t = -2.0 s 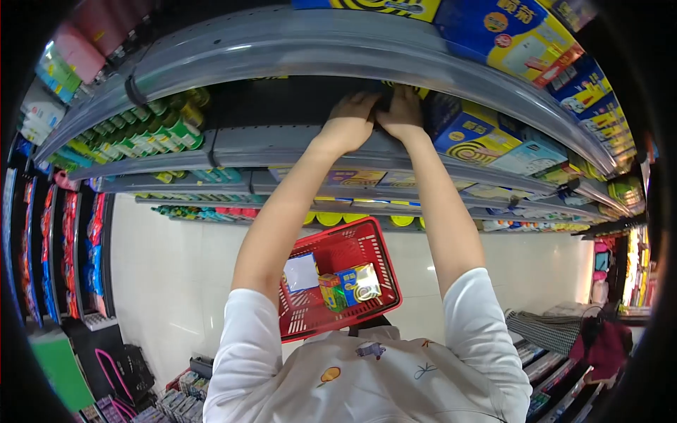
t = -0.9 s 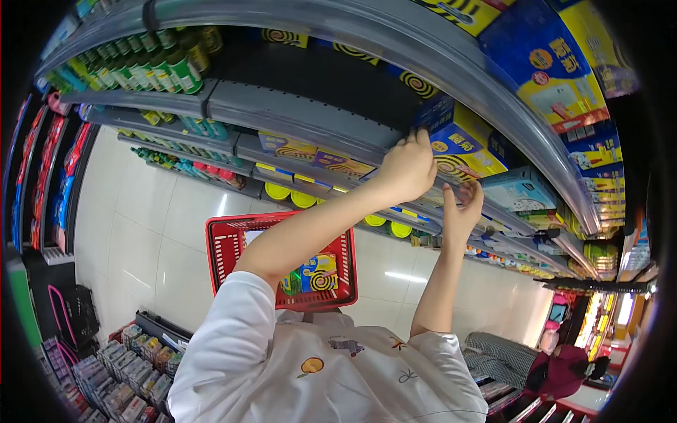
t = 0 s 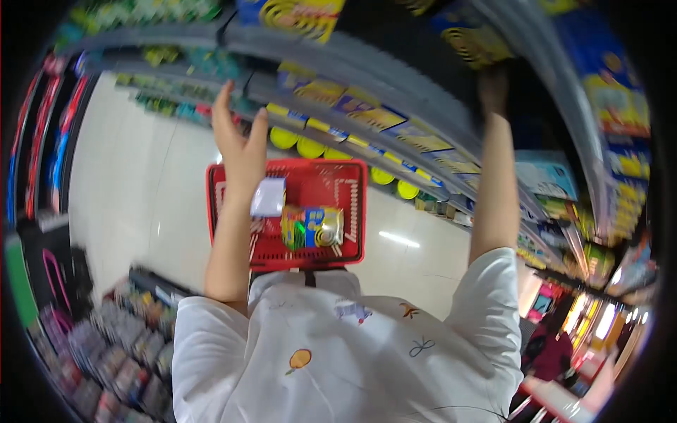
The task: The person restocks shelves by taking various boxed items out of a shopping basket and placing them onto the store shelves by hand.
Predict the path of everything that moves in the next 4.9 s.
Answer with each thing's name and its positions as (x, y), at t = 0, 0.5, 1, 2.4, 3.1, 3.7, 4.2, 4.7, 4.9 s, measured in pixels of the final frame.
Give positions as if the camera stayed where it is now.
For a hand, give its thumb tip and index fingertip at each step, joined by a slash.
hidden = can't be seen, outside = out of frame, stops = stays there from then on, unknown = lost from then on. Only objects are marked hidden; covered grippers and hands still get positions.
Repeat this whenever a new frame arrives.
green, yellow and red box: (294, 227) (294, 227) (291, 224) (376, 27) stops
flat blue and yellow mosquito coil box: (324, 226) (324, 226) (324, 226) (324, 226) (323, 225) (368, 179) (453, 71) (442, 68) (452, 59)
left hand: (262, 110)/(230, 85) (284, 242)/(279, 236) (296, 245)/(290, 227) (290, 243)/(289, 231) (307, 233)/(301, 225) (329, 224)/(314, 186) (413, 98)/(407, 49) (394, 94)/(390, 51) (301, 141)/(298, 120)
right hand: (480, 57)/(496, 51) (334, 197)/(335, 183) (293, 234)/(305, 230) (340, 211)/(336, 199) (324, 236)/(330, 231) (383, 231)/(416, 191) (450, 125)/(491, 102) (449, 130)/(486, 108) (411, 176)/(424, 155)

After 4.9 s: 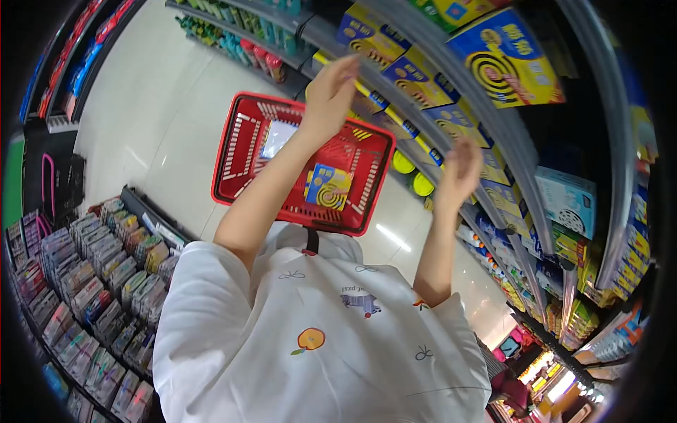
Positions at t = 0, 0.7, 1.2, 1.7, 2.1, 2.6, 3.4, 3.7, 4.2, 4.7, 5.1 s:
flat blue and yellow mosquito coil box: (506, 61) (506, 61) (506, 61) (506, 61) (506, 61) (530, 51) hidden hidden hidden hidden hidden
flat blue and yellow mosquito coil box: (328, 187) (329, 187) (503, 123) (529, 88) (528, 85) (526, 95) (534, 67) (536, 62) stops
left hand: (352, 78)/(355, 58) (315, 191)/(309, 177) (443, 135)/(460, 68) (491, 85)/(501, 30) (492, 87)/(495, 31) (487, 99)/(495, 52) (514, 49)/(514, 26) (508, 66)/(505, 21) (298, 210)/(297, 196) (268, 135)/(267, 135) (254, 150)/(259, 159)
right hand: (449, 153)/(467, 137) (337, 197)/(342, 188) (482, 176)/(532, 157) (515, 126)/(545, 114) (520, 120)/(546, 107) (518, 124)/(551, 117) (527, 85)/(555, 81) (538, 108)/(568, 111) (330, 192)/(345, 166) (316, 142)/(312, 148) (306, 153)/(304, 156)

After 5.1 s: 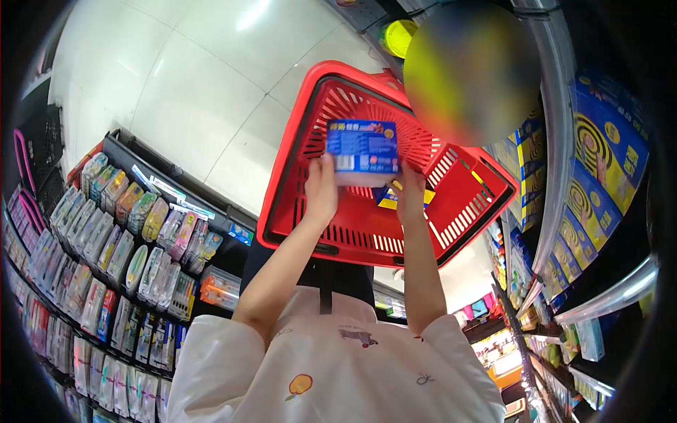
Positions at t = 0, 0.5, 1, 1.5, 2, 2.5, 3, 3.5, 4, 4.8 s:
large blue and yellow mosquito coil box: (362, 152) (401, 267) (515, 405) (623, 316) (635, 303) hidden (636, 266) stops
yellow electric mosquito repellent box: (402, 197) (402, 197) (402, 197) (402, 197) (402, 197) (402, 197) (402, 197) (408, 192) (423, 212) (553, 412)
left hand: (326, 154)/(327, 161) (339, 261)/(331, 231) (490, 418)/(522, 388) unknown
right hand: (404, 166)/(394, 163) (397, 307)/(422, 280) outside/(543, 384) (600, 363)/(608, 351) (618, 330)/(620, 333) (617, 321)/(621, 320) (580, 338)/(596, 343) (424, 220)/(435, 207) (439, 239)/(444, 230) outside

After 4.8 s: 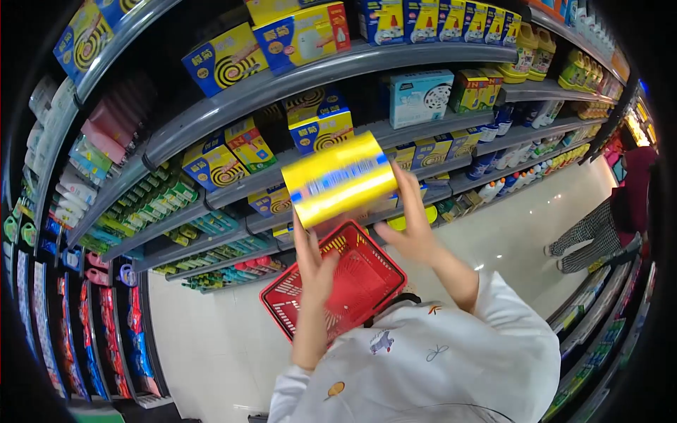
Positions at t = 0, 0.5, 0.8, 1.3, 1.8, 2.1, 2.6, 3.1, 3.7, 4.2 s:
yellow electric mosquito repellent box: (338, 180) (345, 111) (341, 114) (382, 111) (364, 115) (345, 112) (318, 116) (314, 117) (314, 111) (317, 107)
left hand: (336, 255)/(294, 212) (339, 145)/(308, 103) (336, 153)/(293, 115) (366, 149)/(341, 105) (345, 143)/(332, 109) (339, 151)/(302, 123) (322, 143)/(278, 131) (311, 141)/(268, 123) (307, 142)/(272, 103) (293, 116)/(277, 111)
right hand: (376, 223)/(395, 163) (368, 122)/(376, 80) (371, 142)/(381, 91) (405, 153)/(429, 117) (388, 160)/(412, 126) (371, 160)/(395, 116) (355, 162)/(364, 113) (353, 161)/(362, 109) (347, 123)/(341, 84) (339, 101)/(346, 87)

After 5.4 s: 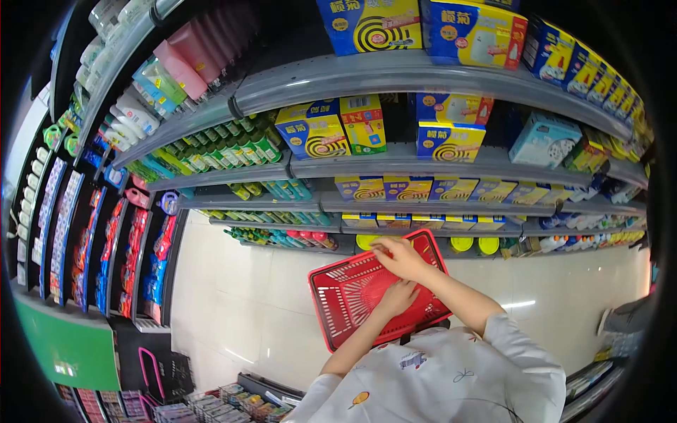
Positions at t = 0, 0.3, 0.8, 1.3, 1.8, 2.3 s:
left hand: (418, 289)/(419, 278) (405, 341)/(407, 340) (392, 346)/(396, 342) (428, 366)/(429, 364) (441, 390)/(437, 393) (414, 416)/(417, 417)
right hand: (376, 254)/(374, 246) (406, 329)/(409, 328) (442, 345)/(446, 333) (495, 342)/(496, 339) (446, 405)/(447, 403) (450, 418)/(453, 420)

